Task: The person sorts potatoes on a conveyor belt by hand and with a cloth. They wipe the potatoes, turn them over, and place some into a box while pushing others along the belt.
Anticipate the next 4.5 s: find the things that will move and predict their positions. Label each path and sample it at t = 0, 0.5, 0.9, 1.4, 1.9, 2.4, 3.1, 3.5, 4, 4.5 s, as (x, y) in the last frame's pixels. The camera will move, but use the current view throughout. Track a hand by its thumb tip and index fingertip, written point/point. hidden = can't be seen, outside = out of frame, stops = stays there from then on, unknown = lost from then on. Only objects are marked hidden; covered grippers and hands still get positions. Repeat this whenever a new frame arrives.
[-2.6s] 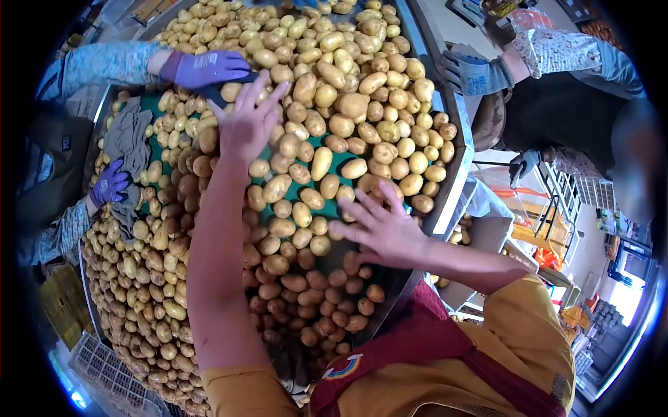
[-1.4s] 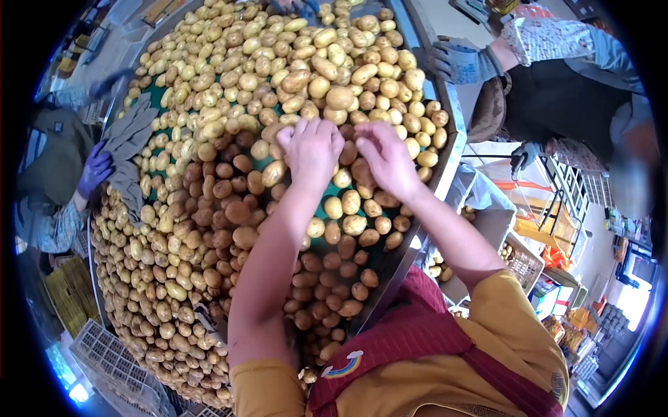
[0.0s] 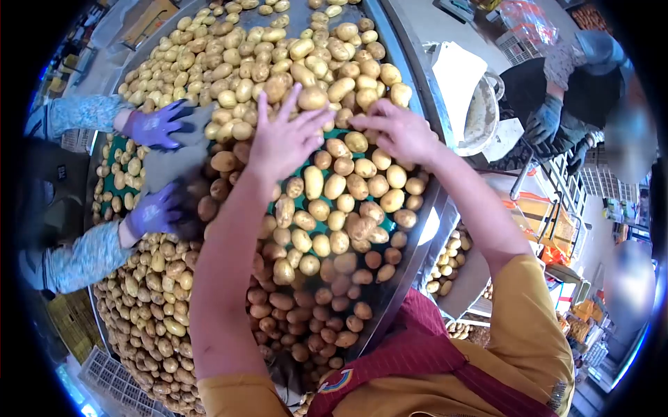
round brownish potato: hidden (343, 72) (313, 134) (323, 249) hidden hidden hidden hidden hidden hidden
small tan potato: hidden hidden hidden hidden hidden hidden hidden hidden (240, 149) (323, 195)
left hand: (319, 138)/(333, 112) (233, 129)/(224, 99) (304, 168)/(290, 137) (335, 248)/(338, 222) (314, 285)/(302, 253) (276, 228)/(271, 190) (239, 184)/(232, 156) (310, 314)/(314, 283) (332, 325)/(335, 298) (261, 227)/(256, 203)
right hand: (381, 137)/(355, 123) (341, 85)/(342, 67) (321, 151)/(314, 118) (334, 268)/(333, 243) (484, 270)/(493, 257) (387, 243)/(380, 207) (297, 228)/(277, 185) (350, 291)/(315, 276) (244, 156)/(241, 152) (308, 180)/(305, 189)

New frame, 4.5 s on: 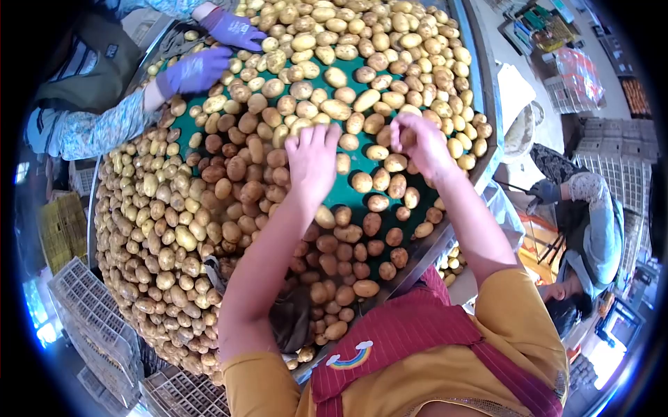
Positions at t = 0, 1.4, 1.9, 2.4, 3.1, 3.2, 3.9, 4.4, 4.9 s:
oval tan potato: hidden hidden hidden hidden hidden hidden hidden (366, 242) (459, 260)
left hand: (331, 151)/(336, 127) (398, 195)/(409, 176) (383, 292)/(401, 265) (360, 213)/(384, 204) (319, 242)/(327, 206) (317, 236)/(328, 198) (378, 316)/(377, 289) (297, 273)/(291, 254) (295, 256)/(281, 224)
right hand: (399, 119)/(392, 126) (462, 246)/(461, 236) (491, 277)/(483, 271) (440, 228)/(439, 217) (371, 264)/(373, 258) (363, 273)/(362, 268) (397, 257)/(392, 253) (368, 254)/(366, 248) (448, 266)/(459, 254)

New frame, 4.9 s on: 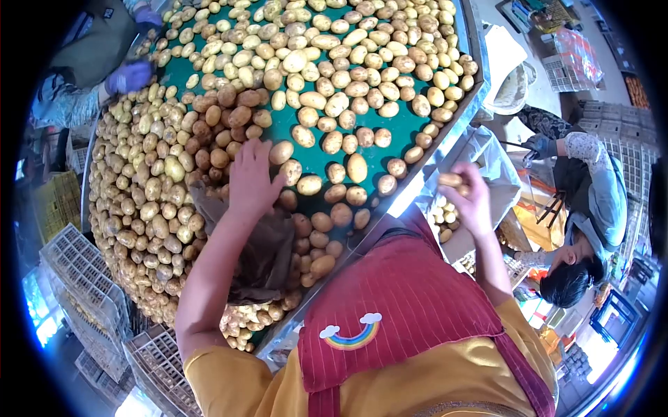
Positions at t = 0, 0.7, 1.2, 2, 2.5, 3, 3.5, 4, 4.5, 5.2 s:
grey-brown cloth: (261, 252) (261, 252) (261, 252) (261, 252) (261, 252) (261, 252) (261, 252) (251, 261) (142, 289) (244, 198)
blemished tan potato: hidden hidden (353, 162) (546, 189) hidden hidden hidden hidden hidden hidden
left hand: (280, 176)/(267, 141) (330, 184)/(344, 161) (355, 177)/(341, 150) (305, 144)/(285, 113) (247, 119)/(229, 109) (301, 48)/(279, 41) (253, 124)/(245, 83) (236, 279)/(221, 264) (89, 320)/(79, 311) (218, 171)/(216, 163)
right hand: (441, 188)/(452, 176) (436, 181)/(439, 170) (368, 148)/(349, 153) (559, 208)/(549, 185) (339, 218)/(322, 206) (386, 115)/(370, 108) (361, 117)/(351, 81) (287, 271)/(228, 248) (181, 222)/(142, 199) (369, 3)/outside

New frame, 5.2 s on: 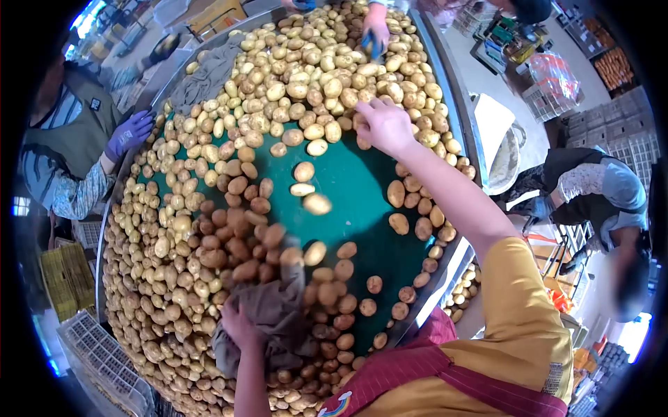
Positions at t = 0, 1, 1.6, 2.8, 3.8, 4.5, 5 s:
grey-brown cloth: (269, 325) (275, 290) (271, 298) (192, 336) (327, 274) (311, 347) (302, 362)
tan potato: (361, 123) (521, 299) hidden hidden hidden hidden hidden
left hand: (241, 305)/(237, 296) (320, 348)/(296, 326) (307, 374)/(301, 359) outside (317, 333)/(330, 313) (289, 411)/(278, 405) (296, 412)/(288, 408)
right hand: (365, 124)/(363, 112) (523, 300)/(532, 284) (334, 327)/(278, 313) (291, 397)/(225, 397) (376, 317)/(339, 309) (351, 389)/(313, 382) (236, 299)/(220, 298)

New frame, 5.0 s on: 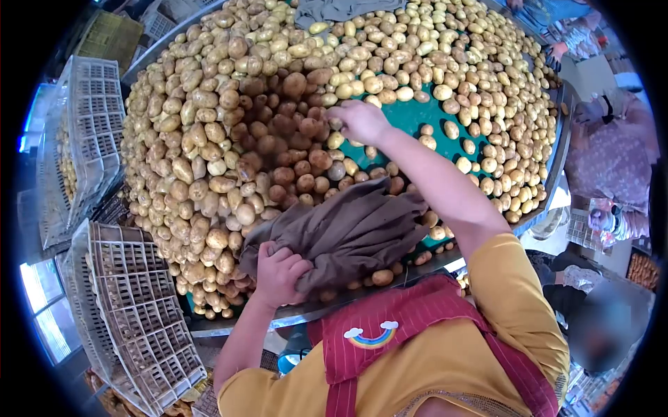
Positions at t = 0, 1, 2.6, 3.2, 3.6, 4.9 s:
grey-brown cloth: (339, 235) (271, 230) (397, 128) (412, 166) (394, 187) (334, 70)
left hand: (311, 280)/(308, 269) (274, 188)/(268, 175) (444, 108)/(437, 107) (305, 144)/(325, 116) (374, 227)/(383, 214) (310, 80)/(330, 60)
right hand: (345, 129)/(329, 117) (398, 166)/(392, 152) (502, 227)/(510, 214) (472, 185)/(470, 148) (432, 211)/(417, 186) (360, 98)/(350, 72)

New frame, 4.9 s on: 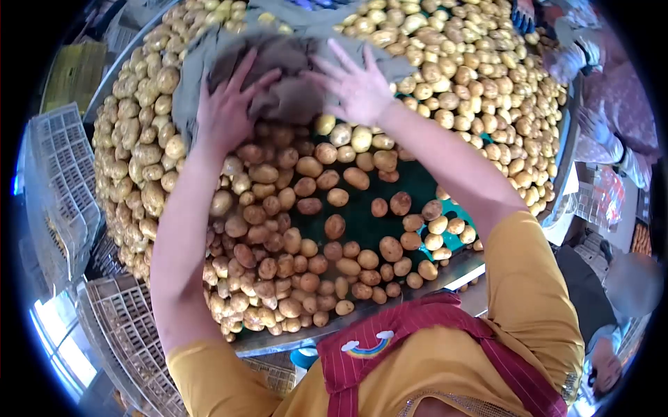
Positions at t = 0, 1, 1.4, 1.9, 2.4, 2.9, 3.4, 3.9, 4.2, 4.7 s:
grey-brown cloth: (287, 78) (339, 99) (348, 156) (345, 67) (368, 169) (370, 184) (365, 233) (227, 210) (240, 233) (235, 244)
oval yellow-brown potato: hidden hidden hidden hidden hidden hidden hidden hidden (467, 149) (515, 225)
left hand: (259, 98)/(278, 69) (318, 129)/(343, 104) (307, 226)/(342, 199) (318, 76)/(331, 52) (322, 221)/(338, 203) (346, 237)/(378, 221) (317, 274)/(325, 259) (216, 267)/(177, 257) (271, 259)/(241, 235) (378, 261)/(385, 237)
right hand: (326, 107)/(309, 75) (368, 137)/(359, 114) (389, 218)/(377, 193) (375, 107)/(386, 95) (405, 230)/(402, 211) (394, 236)/(379, 214) (429, 248)/(425, 221) (503, 167)/(506, 157) (458, 158)/(458, 155) (524, 227)/(518, 216)

